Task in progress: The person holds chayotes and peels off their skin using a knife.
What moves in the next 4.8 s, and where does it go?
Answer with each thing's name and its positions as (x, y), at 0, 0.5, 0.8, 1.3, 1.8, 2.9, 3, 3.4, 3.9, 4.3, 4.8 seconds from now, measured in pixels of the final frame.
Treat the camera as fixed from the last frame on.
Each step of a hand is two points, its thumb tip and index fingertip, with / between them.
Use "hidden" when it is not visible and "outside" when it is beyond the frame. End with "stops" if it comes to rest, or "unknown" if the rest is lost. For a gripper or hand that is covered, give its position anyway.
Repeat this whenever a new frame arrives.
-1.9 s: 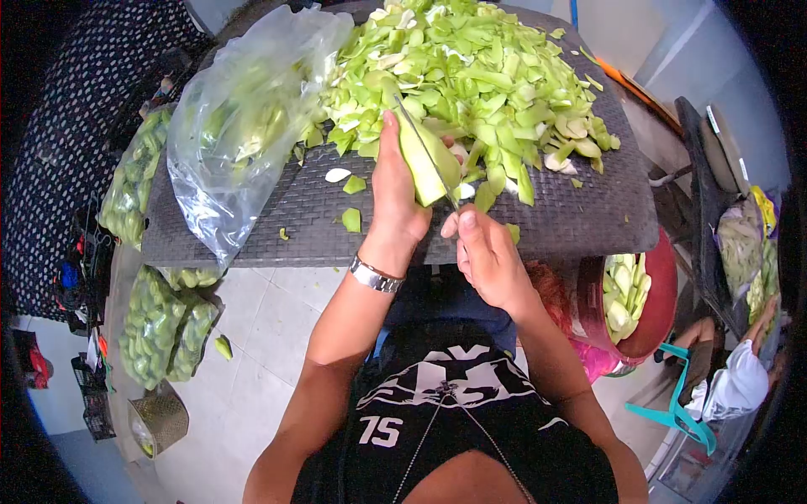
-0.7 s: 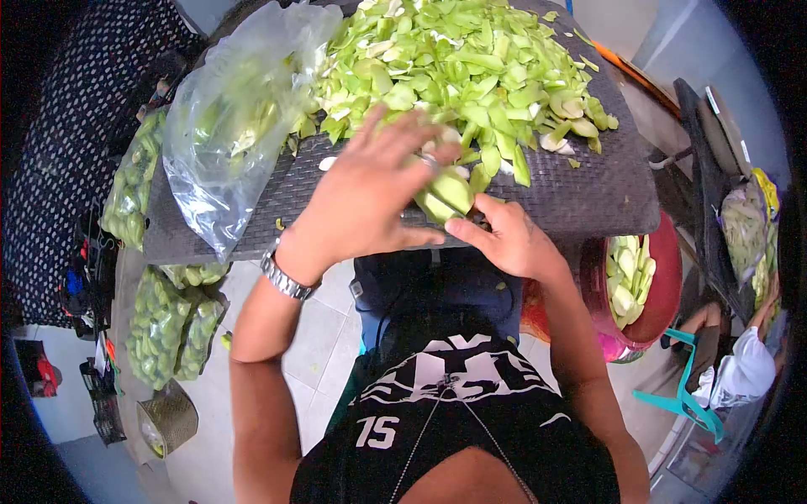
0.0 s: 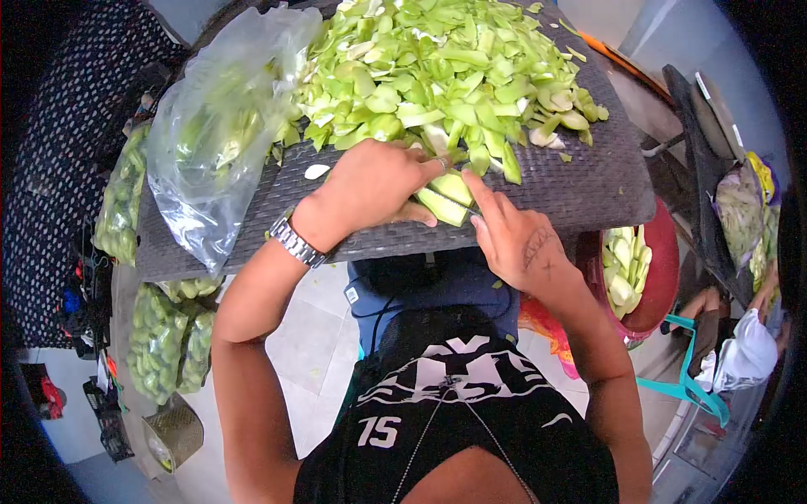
large knife with black handle: (456, 203) (459, 191) (462, 192) (455, 174) (512, 152) (479, 262) (476, 262) (472, 260) (486, 269) (477, 260) (474, 276)
peeled chayote half: (440, 207) (443, 198) (442, 193) (437, 190) (398, 180) (394, 168) (396, 169) (410, 184) (426, 198) (416, 191) (391, 182)
peeled chayote half: (453, 188) (457, 178) (454, 173) (455, 160) (459, 149) stops
left hand: (429, 223)/(434, 165) (443, 211)/(461, 144) (451, 216)/(465, 135) (458, 206)/(440, 168) (417, 194)/(371, 162) (355, 137)/(394, 125) (362, 137)/(407, 127) (376, 155)/(416, 148) (412, 154)/(450, 171) (379, 162)/(429, 154) (353, 164)/(391, 148)
right hand: (479, 223)/(475, 174) (482, 214)/(476, 163) (485, 215)/(482, 167) (484, 204)/(492, 165) (516, 175)/(503, 169) (499, 295)/(489, 243) (494, 297)/(486, 244) (486, 290)/(482, 236) (508, 297)/(494, 248) (494, 290)/(483, 241) (490, 308)/(475, 266)

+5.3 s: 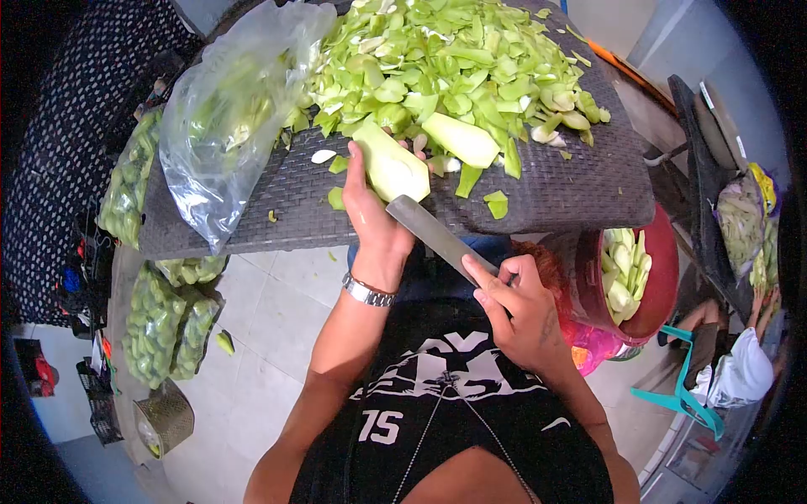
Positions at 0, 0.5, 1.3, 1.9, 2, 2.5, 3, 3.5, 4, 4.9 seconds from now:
large knife with black handle: (460, 255) (450, 235) (530, 183) (634, 194) (599, 191) (583, 216) (515, 238) (511, 238) (508, 250) (476, 215)
peeled chayote half: (391, 164) (384, 172) (382, 134) hidden hidden hidden hidden hidden hidden hidden
peeled chayote half: (460, 140) (460, 140) (460, 140) (466, 142) (467, 142) (501, 121) (451, 128) (460, 140) (456, 152) (440, 154)
left hand: (349, 146)/(387, 131) (334, 161)/(375, 138) (373, 115)/(382, 106) (519, 137)/(471, 153) (470, 137)/(423, 163) (513, 132)/(497, 112) (423, 100)/(453, 96) (436, 112)/(461, 110) (427, 110)/(474, 112) (406, 138)/(434, 131)
right hand: (483, 297)/(470, 261) (466, 278)/(459, 239) (537, 176)/(520, 183) (639, 204)/(620, 201) (606, 198)/(590, 199) (581, 231)/(571, 227) (524, 271)/(529, 218) (520, 270)/(523, 218) (520, 276)/(517, 225) (515, 261)/(496, 224)

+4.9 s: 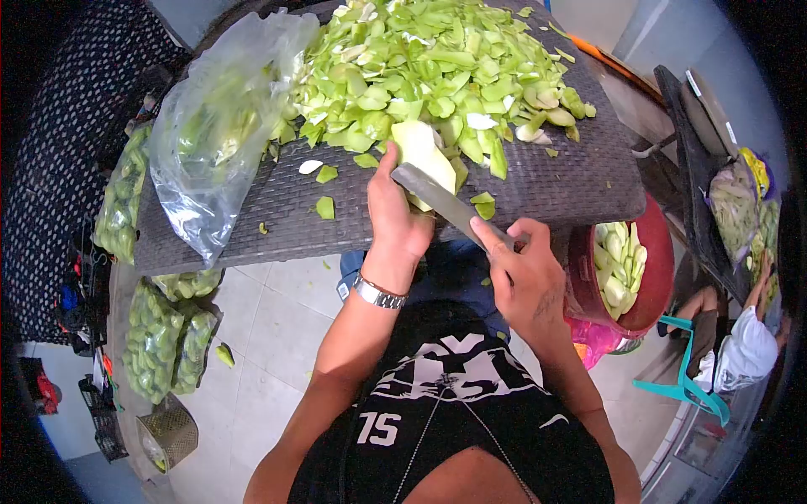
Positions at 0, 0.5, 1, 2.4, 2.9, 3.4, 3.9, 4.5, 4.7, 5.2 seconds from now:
large knife with black handle: (462, 217) (522, 170) (517, 220) (501, 194) (496, 190) (500, 174) (433, 162) (478, 137) (503, 95) (493, 134)
peeled chayote half: (424, 159) (413, 188) (641, 154) hidden hidden hidden hidden hidden hidden hidden
whole green chayote: hidden hidden hidden hidden (252, 75) (345, 98) (436, 130) (428, 157) (422, 156) (414, 153)
left hand: (389, 145)/(417, 136) (379, 157)/(411, 159) (567, 145)/(573, 132) (227, 72)/(220, 67) (241, 68)/(258, 68) (322, 77)/(352, 70) (451, 176)/(424, 116) (446, 186)/(419, 137) (449, 178)/(417, 127) (343, 132)/(393, 119)
right hand: (504, 260)/(482, 224) (537, 219)/(537, 181) (515, 228)/(513, 216) (504, 220)/(502, 218) (504, 211)/(501, 214) (508, 203)/(491, 176) (492, 176)/(503, 155) (515, 154)/(516, 148) (524, 137)/(533, 142) (481, 136)/(452, 160)

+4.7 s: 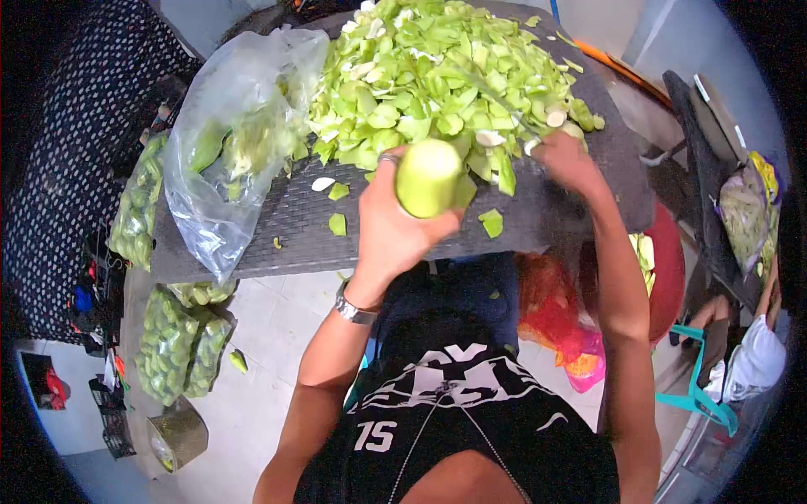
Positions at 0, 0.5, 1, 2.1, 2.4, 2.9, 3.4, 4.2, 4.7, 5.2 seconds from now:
large knife with black handle: (511, 111) (498, 155) (477, 170) (453, 205) (493, 137) (452, 162) (415, 234) (467, 138) (434, 186) (459, 177)
whole green chayote: (429, 178) (420, 176) (445, 199) (429, 203) (415, 216) (374, 197) (408, 187) (420, 171) (418, 191) (421, 188)
left hand: (455, 199)/(423, 149) (352, 157)/(400, 142) (480, 248)/(414, 150) (458, 260)/(413, 173) (425, 256)/(421, 186) (373, 216)/(392, 169) (444, 224)/(389, 160) (419, 179)/(412, 145) (453, 210)/(410, 152) (450, 225)/(398, 167)
right hand: (532, 153)/(541, 157) (486, 158)/(458, 181) (442, 181)/(476, 183) (462, 228)/(501, 188) (525, 129)/(548, 156) (477, 192)/(505, 202) (437, 255)/(481, 204) (470, 158)/(454, 184) (447, 222)/(492, 196) (463, 194)/(501, 180)

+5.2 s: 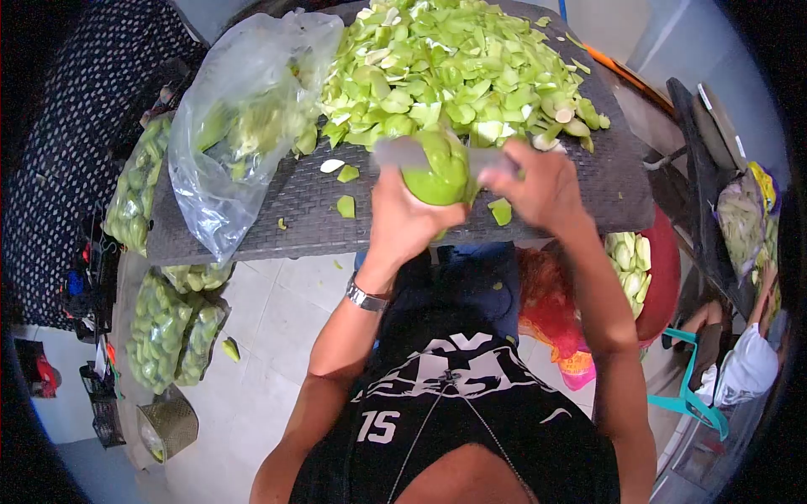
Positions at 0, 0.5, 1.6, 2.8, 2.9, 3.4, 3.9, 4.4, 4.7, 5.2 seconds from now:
large knife with black handle: (473, 161) (447, 163) (493, 61) (483, 49) (490, 43) (428, 74) (488, 51) (491, 42) (433, 59) (401, 99)
whole green chayote: (436, 170) (437, 171) (427, 56) (409, 83) (409, 79) (408, 87) (408, 89) (399, 80) (391, 73) (399, 72)
left hand: (464, 208)/(413, 148) (457, 205)/(424, 141) (407, 37)/(399, 46) (380, 59)/(414, 61) (382, 57)/(417, 59) (375, 68)/(404, 65) (378, 64)/(417, 69) (368, 57)/(403, 59) (365, 58)/(397, 57) (376, 61)/(406, 55)
right hand: (477, 177)/(512, 168) (474, 179)/(501, 166) (482, 44)/(458, 67) (496, 63)/(504, 61) (507, 56)/(522, 84) (450, 85)/(470, 74) (504, 62)/(524, 71) (475, 70)/(489, 84) (438, 91)/(454, 67) (416, 127)/(417, 54)

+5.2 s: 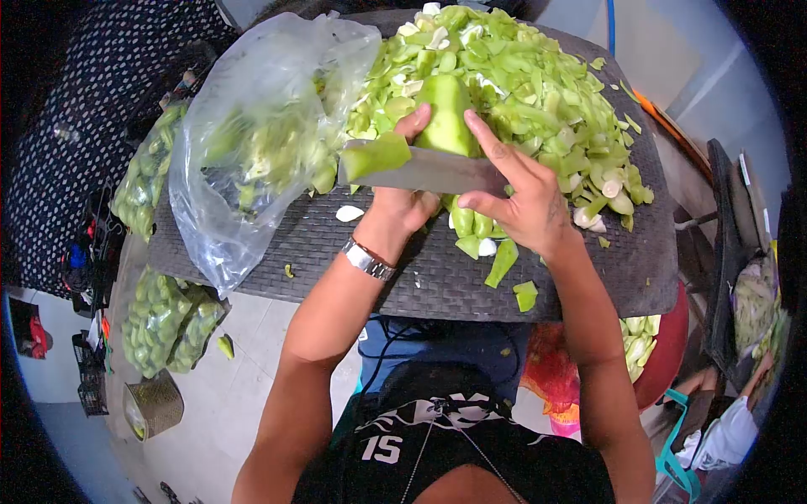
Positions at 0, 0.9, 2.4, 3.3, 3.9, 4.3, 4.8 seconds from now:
large knife with black handle: (444, 171) (472, 122) (469, 155) (471, 125) (439, 184) (466, 151) (456, 155)
whole green chayote: (444, 126) (458, 153) (465, 161) (440, 143) (439, 138) (441, 146) (445, 140)
left hand: (418, 109)/(455, 103) (442, 133)/(462, 127) (434, 141)/(459, 131) (404, 109)/(449, 108) (407, 117)/(444, 117) (407, 119)/(447, 116) (408, 121)/(430, 114)
right hand: (455, 208)/(473, 115) (492, 168)/(505, 95) (491, 185)/(514, 101) (492, 164)/(506, 160) (453, 212)/(482, 172) (481, 181)/(511, 167) (468, 181)/(498, 178)

